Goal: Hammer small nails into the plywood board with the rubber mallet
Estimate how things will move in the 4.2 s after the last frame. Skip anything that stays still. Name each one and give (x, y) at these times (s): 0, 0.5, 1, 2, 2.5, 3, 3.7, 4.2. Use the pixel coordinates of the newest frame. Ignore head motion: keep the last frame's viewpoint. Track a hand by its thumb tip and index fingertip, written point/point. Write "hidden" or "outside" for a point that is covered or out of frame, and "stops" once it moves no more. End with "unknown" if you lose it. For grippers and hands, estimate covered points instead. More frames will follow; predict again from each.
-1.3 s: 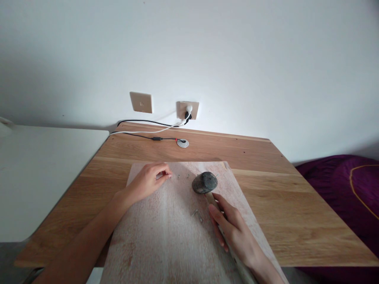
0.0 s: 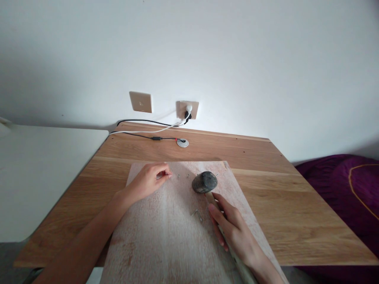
rubber mallet with wooden handle: (208, 194) (209, 194) (209, 195) (209, 195) (209, 193) (184, 179) stops
small metal nail: (171, 176) (170, 176) (170, 177) (170, 178) (167, 178) (162, 180) stops
left hand: (169, 175)/(169, 179) (169, 175)/(169, 179) (169, 175)/(169, 180) (171, 177)/(170, 180) (169, 177)/(175, 170) (170, 178)/(176, 164) stops
right hand: (208, 202)/(202, 198) (208, 202)/(203, 197) (208, 202)/(203, 198) (208, 203)/(204, 197) (206, 201)/(205, 202) (184, 187)/(184, 191) stops

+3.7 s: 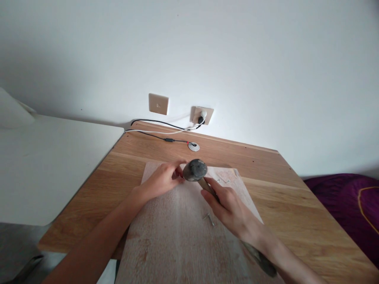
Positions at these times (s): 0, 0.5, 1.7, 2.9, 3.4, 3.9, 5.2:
rubber mallet with wooden handle: (202, 181) (202, 182) (219, 194) (224, 196) stops
small metal nail: (206, 216) (206, 216) (206, 216) hidden (205, 212) (203, 211) (191, 201)
left hand: (182, 179)/(189, 165) (181, 178)/(190, 165) (181, 180)/(189, 162) (208, 215)/(209, 220) (200, 212)/(202, 218) (203, 211)/(202, 217) (191, 200)/(193, 205)
right hand: (202, 190)/(198, 191) (202, 190)/(199, 193) (219, 203)/(214, 197) (227, 206)/(217, 196) stops

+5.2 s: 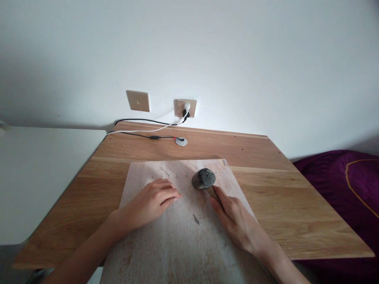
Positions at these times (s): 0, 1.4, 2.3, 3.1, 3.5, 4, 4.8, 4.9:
small metal nail: (178, 197) (168, 189) (159, 180) (160, 172) stops
left hand: (177, 197)/(179, 202) (166, 188)/(169, 191) (157, 180)/(160, 181) (158, 173)/(161, 175) (161, 171)/(162, 173) (162, 176)/(164, 178) (160, 172)/(162, 175) (160, 173)/(162, 175)

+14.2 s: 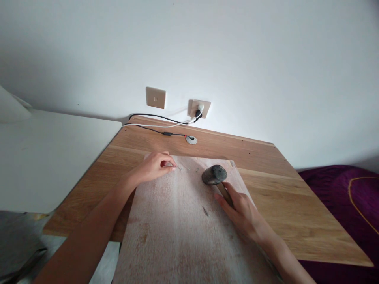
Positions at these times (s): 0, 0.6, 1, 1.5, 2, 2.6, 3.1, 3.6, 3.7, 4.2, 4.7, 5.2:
rubber mallet with wooden handle: (220, 185) (220, 186) (220, 186) (220, 186) (216, 183) (189, 171) (191, 171) (190, 172) (191, 171) (190, 173) stops
right hand: (216, 194)/(216, 191) (216, 194)/(216, 193) (217, 194)/(216, 192) (217, 193)/(215, 188) (212, 192)/(211, 191) (191, 177)/(192, 183) (192, 177)/(192, 182) (190, 179)/(189, 183) (191, 179)/(189, 182) (191, 180)/(189, 181) (190, 180)/(188, 183) (190, 180)/(190, 185)

